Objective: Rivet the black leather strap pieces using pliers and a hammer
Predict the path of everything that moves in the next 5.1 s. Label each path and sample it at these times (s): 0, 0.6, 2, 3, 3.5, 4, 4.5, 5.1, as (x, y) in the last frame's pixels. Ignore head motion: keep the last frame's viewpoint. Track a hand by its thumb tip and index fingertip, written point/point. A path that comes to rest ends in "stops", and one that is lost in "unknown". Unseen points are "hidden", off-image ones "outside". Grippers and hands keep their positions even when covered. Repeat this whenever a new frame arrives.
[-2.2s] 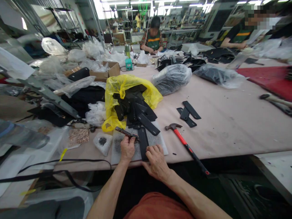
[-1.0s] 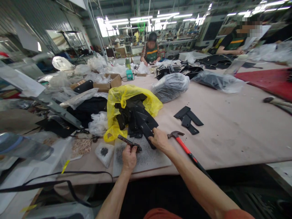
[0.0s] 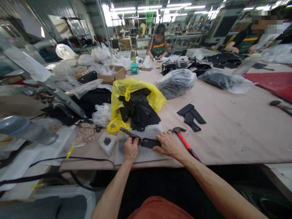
claw hammer with red and black handle: (188, 148) (188, 148) (188, 148) (188, 148) (188, 148) (187, 143) (189, 152) (186, 114)
metal punch tool: (130, 134) (131, 134) (141, 129) (140, 129) (144, 129) (146, 128) stops
black leather strap piece: (151, 144) (149, 149) (148, 148) (147, 148) (147, 149) stops
left hand: (137, 138)/(138, 137) (137, 138)/(138, 137) (146, 133)/(147, 132) stops
right hand: (154, 149)/(158, 142) (150, 144)/(153, 144) (149, 147)/(149, 139) (149, 147)/(149, 139) (149, 147)/(149, 139) (183, 145)/(185, 139) (185, 149)/(187, 152) (187, 125)/(191, 130)

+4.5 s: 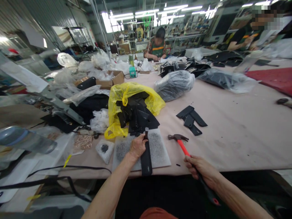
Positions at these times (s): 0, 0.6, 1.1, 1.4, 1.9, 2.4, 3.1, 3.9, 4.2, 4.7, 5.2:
claw hammer with red and black handle: (189, 158) (181, 120) (226, 97) (181, 132) (189, 146) stops
metal punch tool: (146, 133) (146, 133) (147, 133) (145, 133) (143, 133) (135, 132) (134, 139) (138, 141) (139, 143) (140, 145) (141, 144)
black leather strap piece: (146, 158) (146, 158) (146, 158) (146, 158) (145, 156) (146, 156) (148, 144) (147, 142) stops
left hand: (145, 139)/(147, 138) (144, 140)/(146, 138) (145, 140)/(146, 139) (144, 140)/(146, 139) (144, 139)/(145, 139) (140, 139)/(142, 138) (139, 145)/(141, 143) (143, 146)/(146, 145) (145, 148)/(147, 146) stops
right hand: (184, 155)/(187, 158) (181, 132)/(186, 137) (194, 126)/(192, 130) (184, 140)/(188, 145) (149, 166)/(148, 150) (143, 179)/(143, 154) (150, 154)/(147, 146) (152, 156)/(151, 150) stops

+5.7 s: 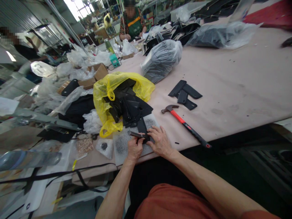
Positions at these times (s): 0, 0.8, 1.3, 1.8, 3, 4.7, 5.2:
claw hammer with red and black handle: (184, 123) (184, 123) (185, 130) (175, 123) (183, 124) (186, 127) (186, 127)
metal punch tool: (136, 134) (141, 132) (144, 133) (145, 133) (140, 131) (134, 135) (131, 135)
right hand: (149, 141)/(147, 136) (165, 130)/(165, 124) (178, 127)/(180, 129) (171, 130)/(182, 132) (176, 127)/(176, 123) (151, 141)/(151, 143) (223, 173)/(226, 175)

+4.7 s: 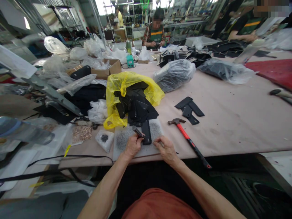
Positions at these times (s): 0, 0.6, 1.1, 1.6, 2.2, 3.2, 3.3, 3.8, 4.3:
metal punch tool: (139, 133) (136, 133) (132, 133) (131, 133) (135, 135) (136, 134) (136, 133) (135, 133) (133, 132)
black leather strap piece: (146, 132) (146, 132) (146, 132) (145, 129) hidden (182, 108) stops
black leather strap piece: hidden hidden hidden hidden hidden (155, 112) (156, 114) (167, 110) (161, 140)
right hand: (156, 142)/(156, 144) (211, 188)/(214, 191) (159, 139)/(161, 137) (146, 141)/(149, 131) unknown

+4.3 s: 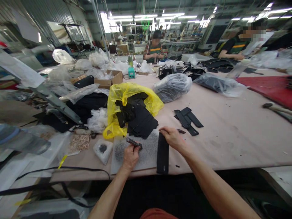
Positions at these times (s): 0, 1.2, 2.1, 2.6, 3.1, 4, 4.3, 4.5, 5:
metal punch tool: (134, 143) (135, 143) (131, 133) (135, 132) (137, 133) (136, 132) (137, 132) (139, 131) (143, 133)
black leather strap piece: (163, 153) (154, 153) (144, 151) stops
left hand: (138, 146)/(140, 144) (138, 147)/(141, 145) (138, 138)/(139, 137) (141, 137)/(143, 136) (143, 137)/(144, 136) stops
right hand: (163, 131)/(160, 132) (147, 130)/(148, 125) (139, 165)/(144, 145) (143, 164)/(144, 152) stops

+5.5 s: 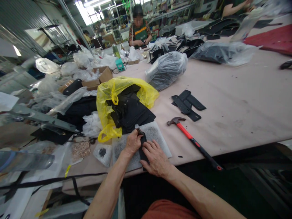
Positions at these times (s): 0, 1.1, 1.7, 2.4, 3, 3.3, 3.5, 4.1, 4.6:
claw hammer with red and black handle: (193, 139) (190, 138) (191, 138) (185, 100) (158, 131) (187, 82) (167, 123) (184, 133) (184, 133)
metal punch tool: (139, 130) (137, 130) (135, 130) (139, 129) (141, 130) (140, 128) (141, 129) (139, 130) (129, 130)
left hand: (140, 135)/(142, 133) (139, 135)/(141, 132) (139, 134)/(141, 132) (139, 136)/(141, 134) (140, 136)/(141, 134) (140, 136)/(142, 134) (140, 136)/(142, 135) (140, 135)/(141, 134) (135, 135)/(136, 134)
right hand: (142, 161)/(141, 149) (190, 141)/(193, 141) (191, 140)/(193, 140) (180, 114)/(181, 121) (162, 129)/(171, 133) (171, 112)/(174, 118) (167, 128)/(175, 132) (150, 163)/(146, 144) (148, 174)/(144, 148)

